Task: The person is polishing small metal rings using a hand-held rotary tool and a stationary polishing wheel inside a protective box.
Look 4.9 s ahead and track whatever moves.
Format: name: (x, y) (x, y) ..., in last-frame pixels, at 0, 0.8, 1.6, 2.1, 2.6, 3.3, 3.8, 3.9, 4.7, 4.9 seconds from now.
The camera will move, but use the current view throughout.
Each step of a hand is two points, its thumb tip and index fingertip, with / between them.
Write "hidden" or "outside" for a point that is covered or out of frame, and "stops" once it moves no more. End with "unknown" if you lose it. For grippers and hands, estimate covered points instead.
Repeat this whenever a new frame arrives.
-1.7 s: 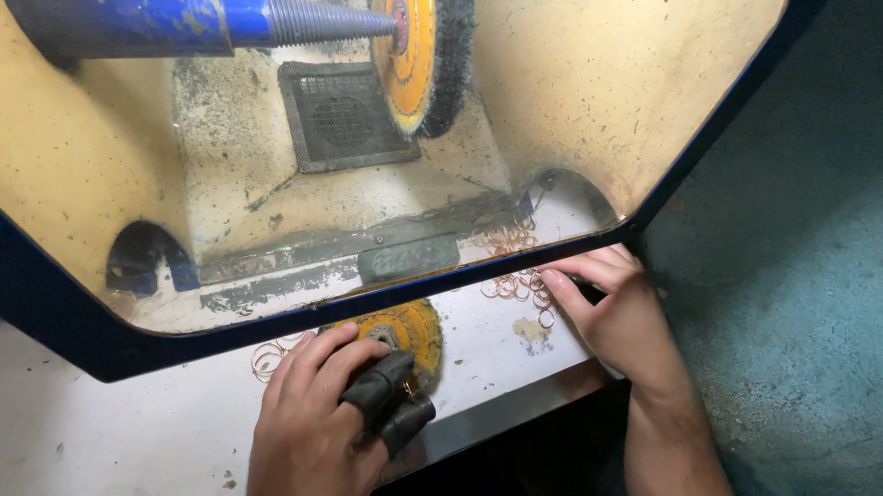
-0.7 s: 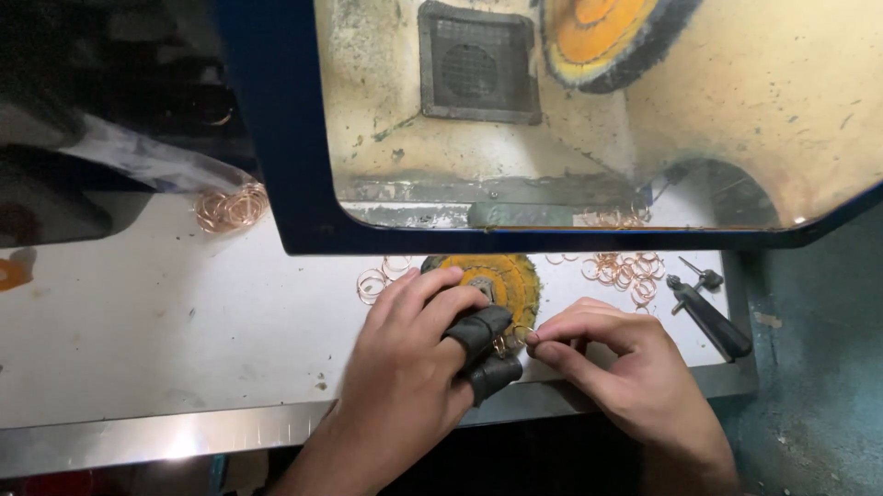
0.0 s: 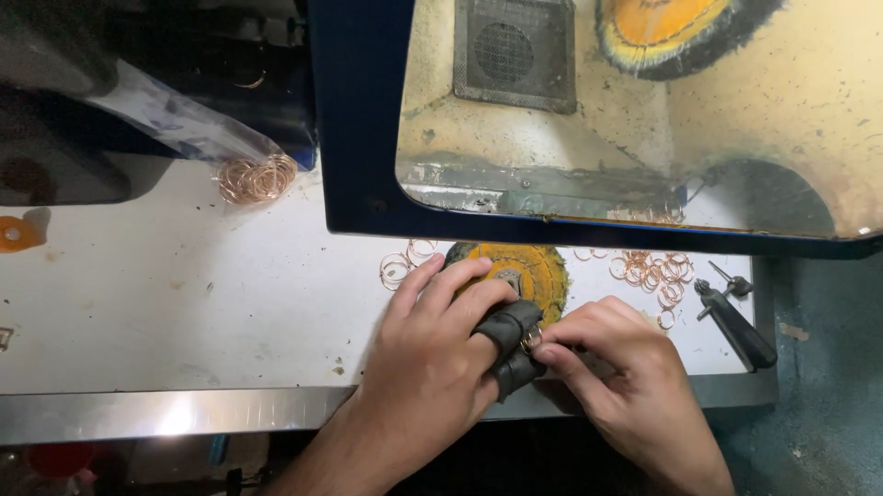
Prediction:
grey rotary tool with small buffing tip: hidden hidden hidden hidden hidden (633, 219) (699, 338) (709, 338) (645, 302) (619, 284)
small bunch of copper rings: (530, 340) (532, 342) (532, 346) (533, 344) (516, 336) (513, 333) (518, 339) (519, 340) (565, 315) (562, 304)
left hand: (498, 362)/(514, 326) (508, 366)/(507, 332) (521, 364)/(512, 321) (531, 374)/(520, 333) (504, 365)/(506, 326) (500, 361)/(494, 327) (508, 360)/(504, 337) (510, 361)/(501, 333) (561, 344)/(564, 276) (564, 322)/(514, 299)
right hand: (539, 351)/(539, 353) (550, 344)/(557, 326) unknown

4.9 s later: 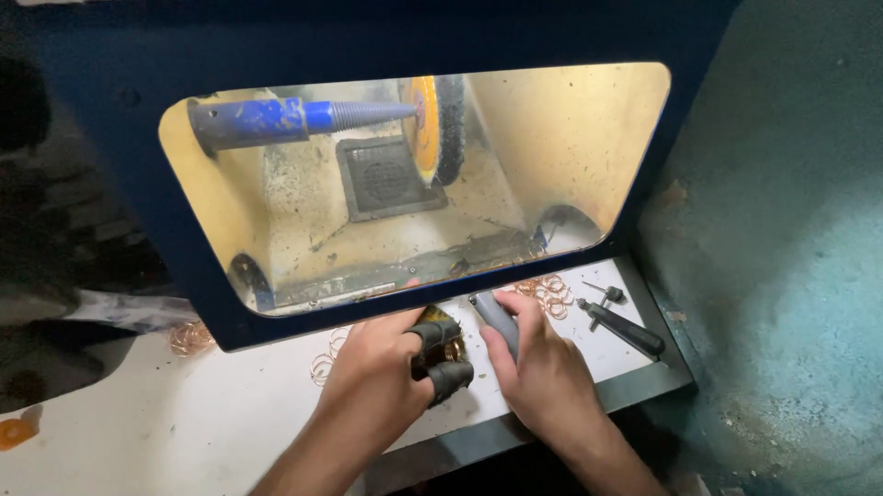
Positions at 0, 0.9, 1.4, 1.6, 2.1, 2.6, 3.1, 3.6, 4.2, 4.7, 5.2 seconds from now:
grey rotary tool with small buffing tip: (498, 321) (507, 325) (496, 325) (531, 328) (503, 375) stops
small bunch of copper rings: (454, 350) (448, 391) stops
left hand: (459, 364)/(416, 358) (463, 407)/(448, 369) (450, 399)/(431, 373) (449, 403)/(435, 376) (434, 404)/(436, 381) (423, 405)/(440, 373) (436, 396)/(441, 371) (429, 402)/(440, 374) (431, 400)/(441, 374) (436, 397)/(442, 373) (449, 393)/(442, 371)
right hand: (487, 336)/(503, 298) (482, 358)/(505, 300) (468, 374)/(509, 301) (519, 345)/(537, 307) (485, 389)/(493, 354) (482, 394)/(484, 356) stops

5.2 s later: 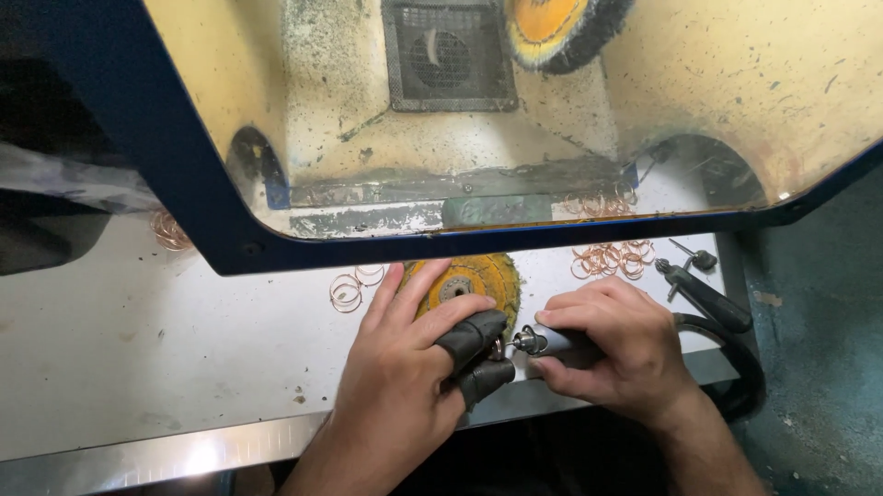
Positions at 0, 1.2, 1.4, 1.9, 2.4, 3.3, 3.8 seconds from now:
grey rotary tool with small buffing tip: (556, 342) (557, 342) (558, 344) (557, 342) (557, 344) (558, 343) (635, 324)
right hand: (531, 359)/(543, 319) (531, 361)/(543, 320) (534, 361)/(544, 321) (534, 360)/(544, 320) (533, 360)/(543, 321) (533, 360)/(543, 323) (593, 340)/(630, 306)

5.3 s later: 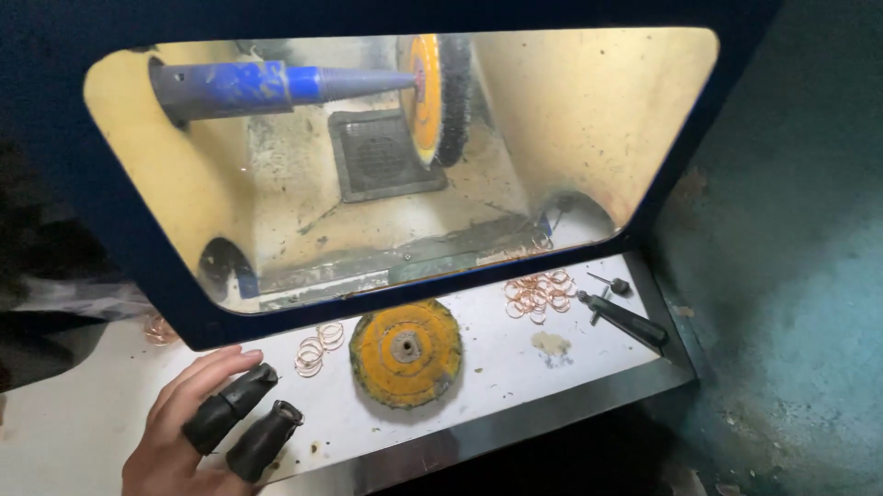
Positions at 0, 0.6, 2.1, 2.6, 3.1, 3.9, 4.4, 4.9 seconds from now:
single copper ring: hidden hidden hidden hidden (499, 329) hidden hidden (419, 399)
left hand: (269, 438)/(256, 363) (291, 445)/(267, 366) (290, 466)/(264, 367) (248, 434)/(256, 368) (275, 423)/(252, 367) (402, 435)/(422, 386) (396, 441)/(421, 403) (400, 444)/(408, 390)

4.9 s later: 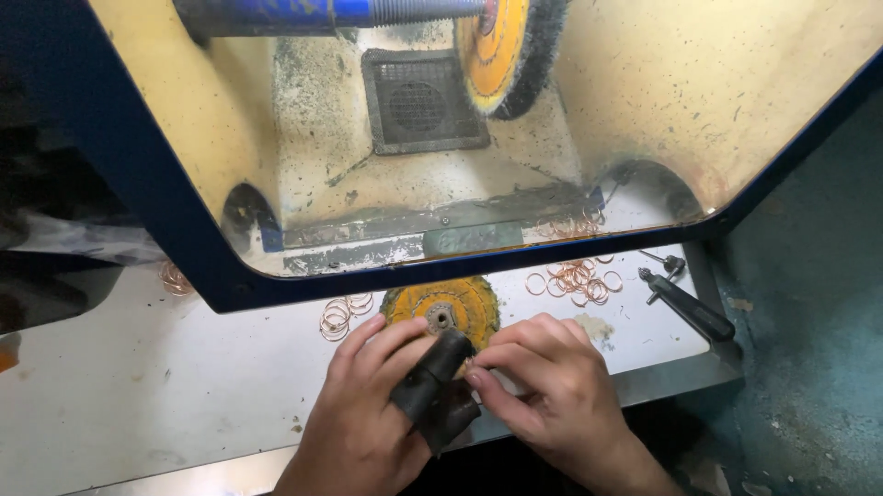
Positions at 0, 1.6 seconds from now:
single copper ring: (466, 368) (477, 346)
left hand: (440, 411)/(452, 356) (472, 395)/(441, 319)
right hand: (471, 372)/(480, 370) (378, 487)/(365, 452)

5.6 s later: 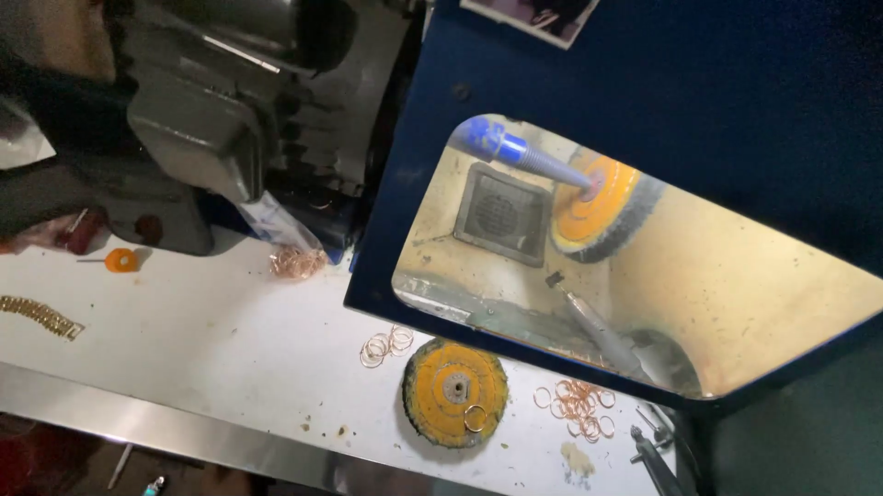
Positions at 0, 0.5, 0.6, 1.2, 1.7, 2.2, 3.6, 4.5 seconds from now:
single copper ring: (475, 417) (475, 417) (475, 417) (481, 432) (487, 447) (486, 452) (474, 455) (473, 455)

